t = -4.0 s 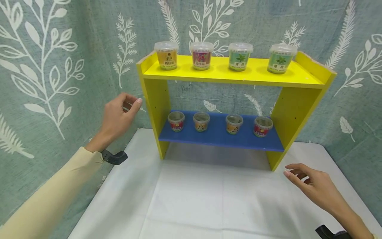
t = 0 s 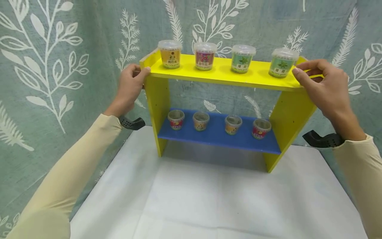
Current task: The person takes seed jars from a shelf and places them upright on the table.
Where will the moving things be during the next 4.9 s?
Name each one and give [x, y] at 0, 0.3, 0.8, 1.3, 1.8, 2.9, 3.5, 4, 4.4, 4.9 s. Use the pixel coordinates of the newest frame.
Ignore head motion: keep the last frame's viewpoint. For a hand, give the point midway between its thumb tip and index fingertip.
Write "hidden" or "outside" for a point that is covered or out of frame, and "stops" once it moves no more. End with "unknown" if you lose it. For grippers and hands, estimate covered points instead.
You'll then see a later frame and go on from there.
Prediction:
green-labeled seed jar with clear lid: [283, 62] [283, 62] [283, 62] [282, 63] [282, 62] [297, 69] [308, 79] [308, 93] [306, 106] [299, 121]
right hand: [289, 70] [290, 57] [286, 51] [280, 55] [279, 54] [297, 61] [306, 71] [308, 84] [304, 98] [296, 115]

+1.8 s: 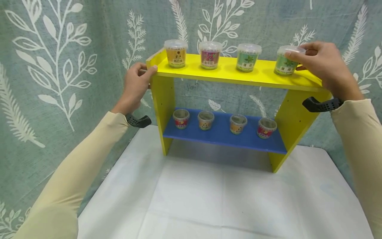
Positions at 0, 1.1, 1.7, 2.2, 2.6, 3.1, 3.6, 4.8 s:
green-labeled seed jar with clear lid: [288, 60] [304, 67] [316, 77] [316, 92] [313, 105] [306, 120] [295, 138] [277, 165]
right hand: [286, 52] [304, 59] [313, 69] [315, 82] [311, 97] [302, 114] [292, 133] [272, 161]

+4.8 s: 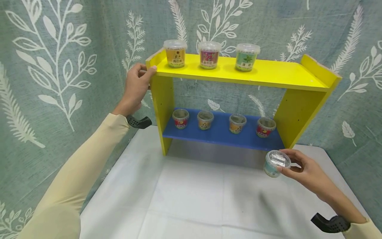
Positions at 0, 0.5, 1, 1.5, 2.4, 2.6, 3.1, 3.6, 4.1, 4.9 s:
green-labeled seed jar with clear lid: [276, 163] [273, 172] [269, 180] [268, 184] [267, 188] stops
right hand: [271, 159] [267, 168] [262, 175] [262, 179] [261, 183] [261, 183] [265, 174] [267, 164] [268, 151] [271, 131]

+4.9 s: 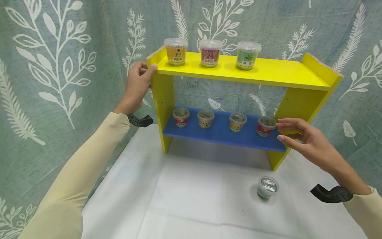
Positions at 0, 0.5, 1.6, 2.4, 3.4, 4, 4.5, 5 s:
right hand: [271, 130] [270, 119] [268, 80] [259, 62] [247, 46] [242, 48] [243, 48] [246, 48]

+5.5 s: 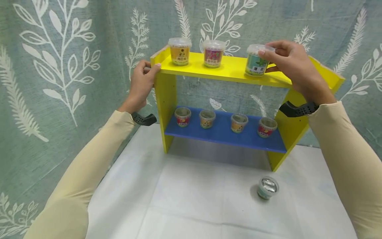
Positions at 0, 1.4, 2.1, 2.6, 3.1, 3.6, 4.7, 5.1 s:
green-labeled seed jar with clear lid: [258, 60] [267, 81] [266, 99] [261, 115] [262, 132] [261, 142] [253, 163] [251, 166]
right hand: [255, 52] [264, 74] [262, 92] [256, 110] [257, 125] [255, 138] [246, 160] [244, 163]

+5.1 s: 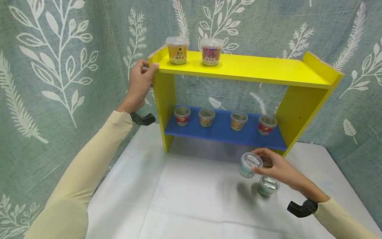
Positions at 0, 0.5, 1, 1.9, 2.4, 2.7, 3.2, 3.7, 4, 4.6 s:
green-labeled seed jar with clear lid: [250, 165] [246, 173] [246, 177] [246, 183] stops
right hand: [244, 161] [240, 169] [239, 173] [238, 178] [239, 178] [242, 167] [246, 143] [247, 122] [251, 110] [243, 87]

